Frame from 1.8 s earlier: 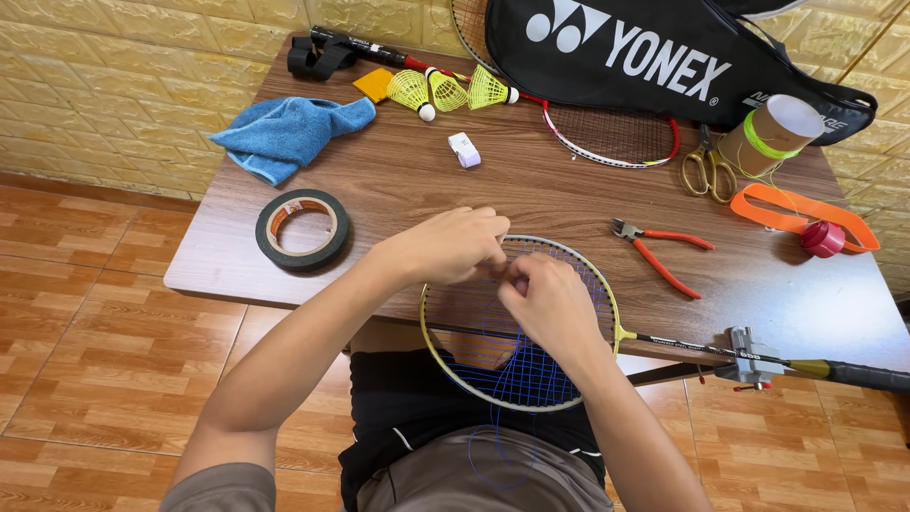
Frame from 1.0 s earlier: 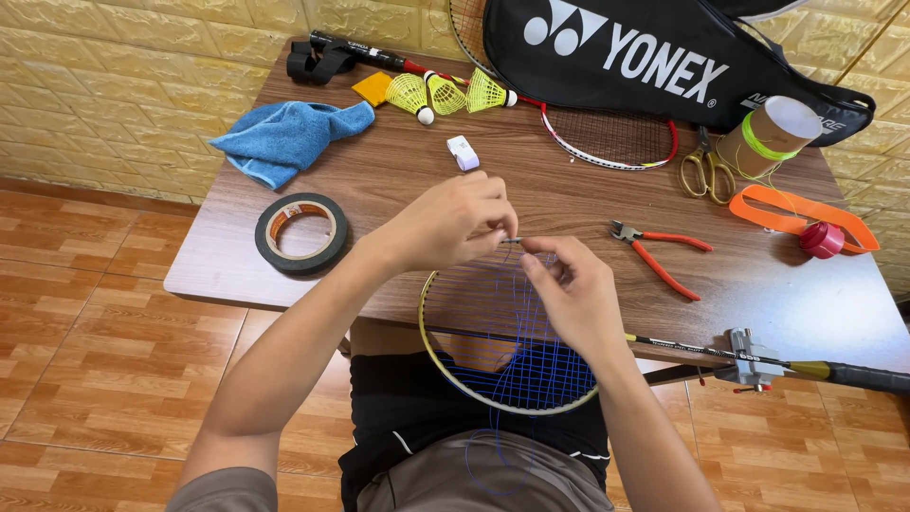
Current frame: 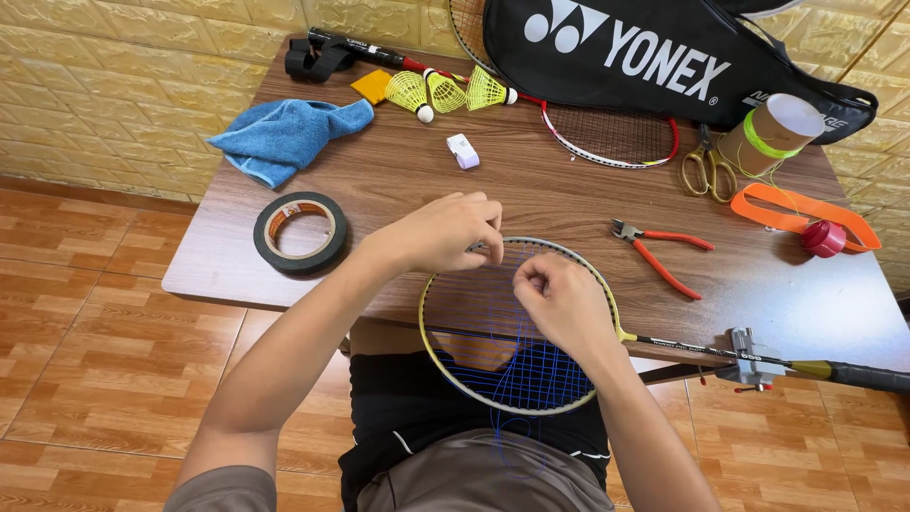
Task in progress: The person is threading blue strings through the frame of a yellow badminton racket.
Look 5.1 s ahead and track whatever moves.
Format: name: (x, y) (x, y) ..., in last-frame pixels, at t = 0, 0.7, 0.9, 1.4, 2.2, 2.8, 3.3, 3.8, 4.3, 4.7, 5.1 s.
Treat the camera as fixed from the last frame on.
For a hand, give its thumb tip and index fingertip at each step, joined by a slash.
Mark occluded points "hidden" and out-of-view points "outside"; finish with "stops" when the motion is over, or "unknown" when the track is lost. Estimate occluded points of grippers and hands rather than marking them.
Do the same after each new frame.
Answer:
blue racket string: (510, 296) (507, 292) (506, 292) (506, 291) (525, 271) (530, 279) (516, 278) (517, 279) (532, 260) stops
left hand: (482, 266)/(487, 268) (492, 270)/(495, 271) (488, 267)/(492, 269) (483, 268)/(493, 270) (529, 227)/(524, 216) (514, 229)/(515, 221) (495, 254)/(504, 253) (504, 266)/(506, 262) (528, 206)/(528, 199) (530, 223)/(535, 214) (523, 252)/(525, 236)
right hand: (520, 282)/(524, 283) (514, 279)/(519, 276) (515, 280)/(520, 277) (514, 280)/(519, 278) (538, 236)/(532, 231) (538, 259)/(540, 261) (526, 273)/(533, 268) (523, 271)/(530, 267) (540, 224)/(534, 215) (541, 232)/(540, 230) (555, 219)/(553, 215)

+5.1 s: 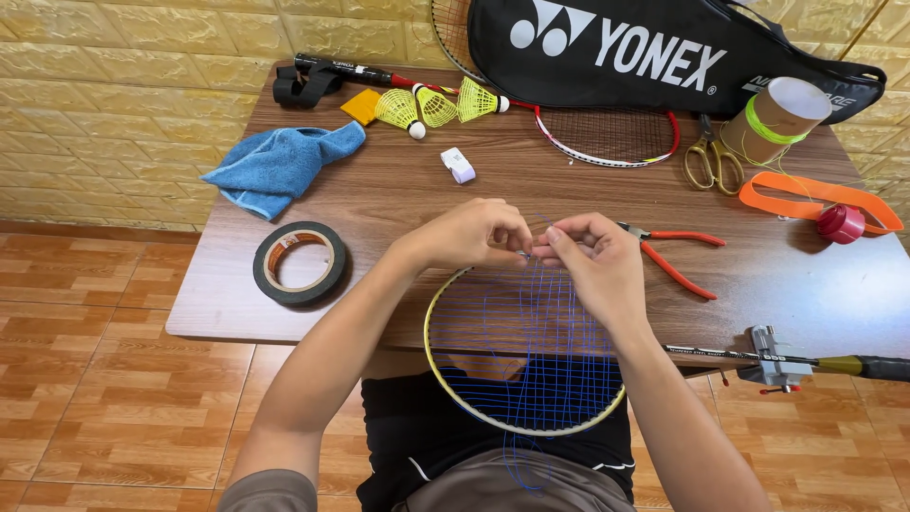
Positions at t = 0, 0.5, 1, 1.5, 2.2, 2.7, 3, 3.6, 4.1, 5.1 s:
blue racket string: (533, 282) (534, 282) (532, 280) (532, 280) (525, 286) (523, 286) (518, 271) (510, 256) (518, 212) (509, 230)
left hand: (522, 268)/(524, 251) (529, 259)/(534, 242) (522, 251)/(520, 242) (521, 252)/(523, 239) (516, 249)/(520, 248) (518, 247)/(519, 247) (515, 217)/(515, 220) (354, 92)/(368, 90) (508, 242)/(512, 246) (422, 135)/(427, 134)
right hand: (554, 231)/(551, 228) (554, 228)/(551, 226) (557, 226)/(554, 224) (556, 232)/(554, 229) (534, 275)/(537, 272) (527, 270)/(533, 264) (513, 248)/(526, 233) (487, 207)/(493, 213) (573, 42)/(551, 66) (486, 198)/(474, 157)

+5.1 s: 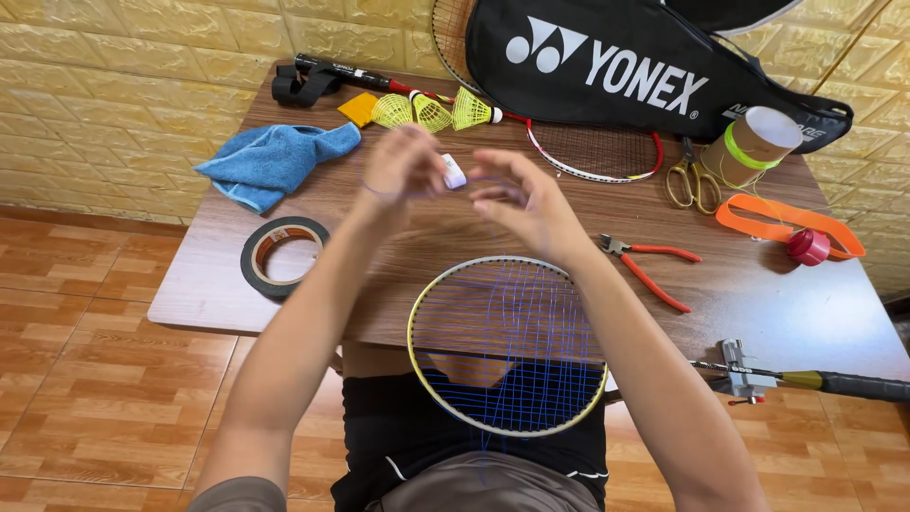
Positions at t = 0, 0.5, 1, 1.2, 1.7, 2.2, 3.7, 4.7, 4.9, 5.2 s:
blue racket string: (500, 235) (455, 241) (499, 215) (489, 214) (491, 265) (468, 221) (433, 245) (438, 230) (474, 234) (445, 213)
right hand: (481, 202)/(471, 162) (472, 251)/(474, 254) (496, 128)/(491, 144) (453, 71)/(441, 85) (390, 196)/(378, 135) (477, 236)/(479, 239) (346, 279)/(330, 255) (473, 228)/(455, 192) (416, 318)/(392, 262) (527, 196)/(519, 206)

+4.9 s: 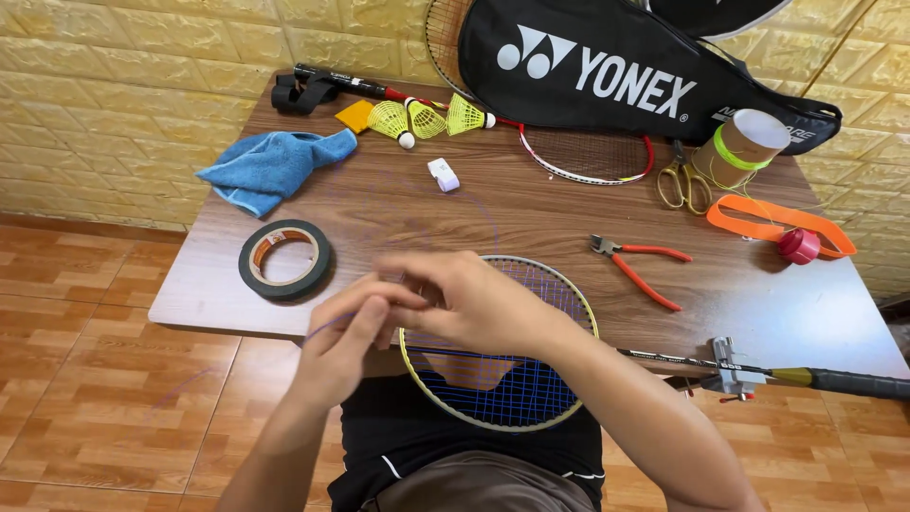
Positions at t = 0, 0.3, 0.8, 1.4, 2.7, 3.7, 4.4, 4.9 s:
blue racket string: (462, 235) (435, 215) (506, 234) (520, 242) (498, 230) (487, 202) (496, 211) (496, 219)
left hand: (372, 297)/(403, 296) (286, 278)/(331, 293) (186, 272)/(224, 265) (478, 222)/(477, 240) (475, 164)/(469, 163) (466, 223)/(444, 177) (411, 167)/(406, 140) (471, 234)/(468, 227)
right hand: (405, 315)/(383, 262) (516, 198)/(508, 208) (731, 149)/(715, 155) (446, 339)/(406, 311) (487, 227)/(491, 220) (489, 232)/(482, 199) (493, 240)/(485, 210) (492, 250)/(482, 222)

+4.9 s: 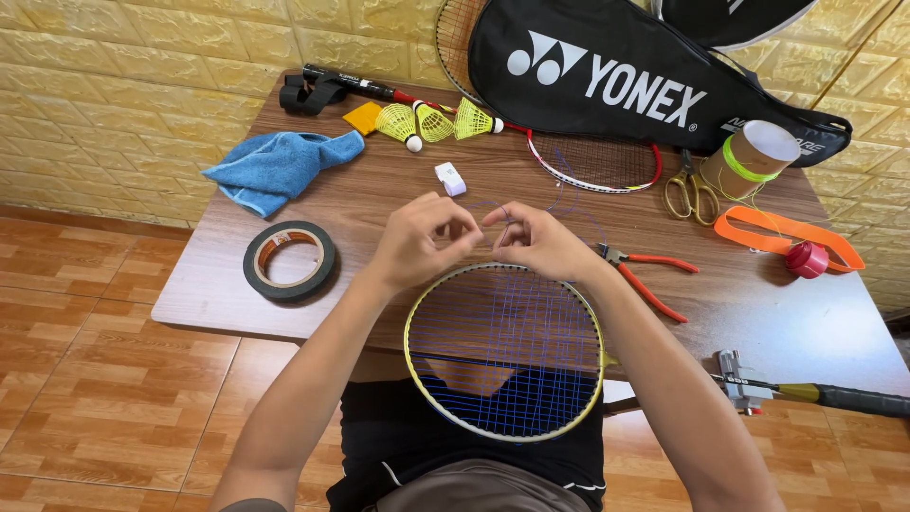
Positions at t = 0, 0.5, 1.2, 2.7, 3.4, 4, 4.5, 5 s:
blue racket string: (500, 225) (512, 228) (493, 246) (498, 248) (494, 242) (493, 248) (493, 252) (487, 248)
left hand: (475, 239)/(472, 232) (487, 280)/(487, 273) (485, 254)/(480, 246) (465, 290)/(468, 278) (482, 288)/(467, 283) (488, 280)/(480, 272) (474, 281)/(470, 272) (450, 282)/(444, 273)
right hand: (496, 255)/(487, 227) (500, 257)/(487, 225) (509, 235)/(511, 227) (490, 277)/(498, 274) (491, 270)/(498, 271) (492, 267)/(497, 266) (488, 281)/(486, 271) (483, 286)/(485, 278)

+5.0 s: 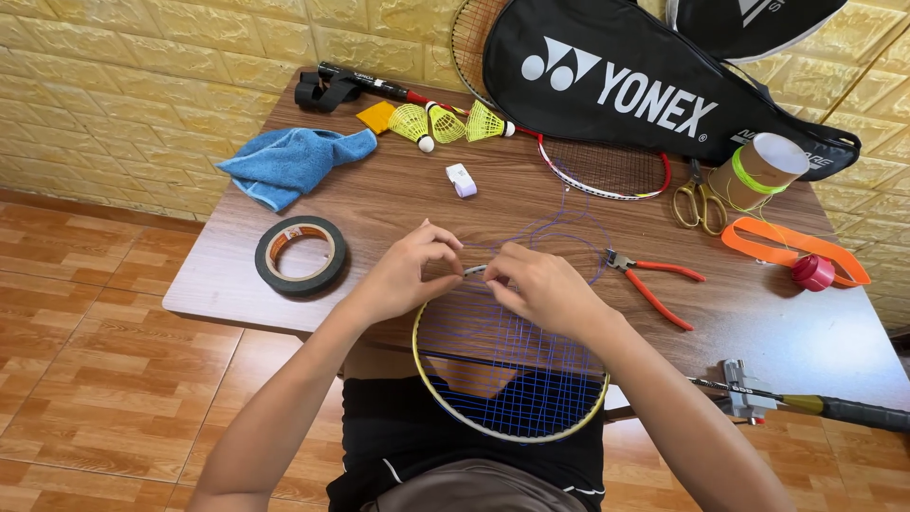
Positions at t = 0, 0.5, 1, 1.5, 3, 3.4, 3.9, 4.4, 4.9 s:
blue racket string: (498, 250) (502, 248) (509, 245) (515, 244) (519, 241) (521, 239) (523, 238) (509, 236) (503, 251)
left hand: (459, 283)/(455, 274) (468, 286)/(465, 276) (467, 291)/(467, 284) (471, 295)/(472, 286) (475, 298)/(472, 288) (475, 306)/(470, 294) (480, 302)/(482, 283) (478, 302)/(486, 300) (479, 314)/(477, 304)

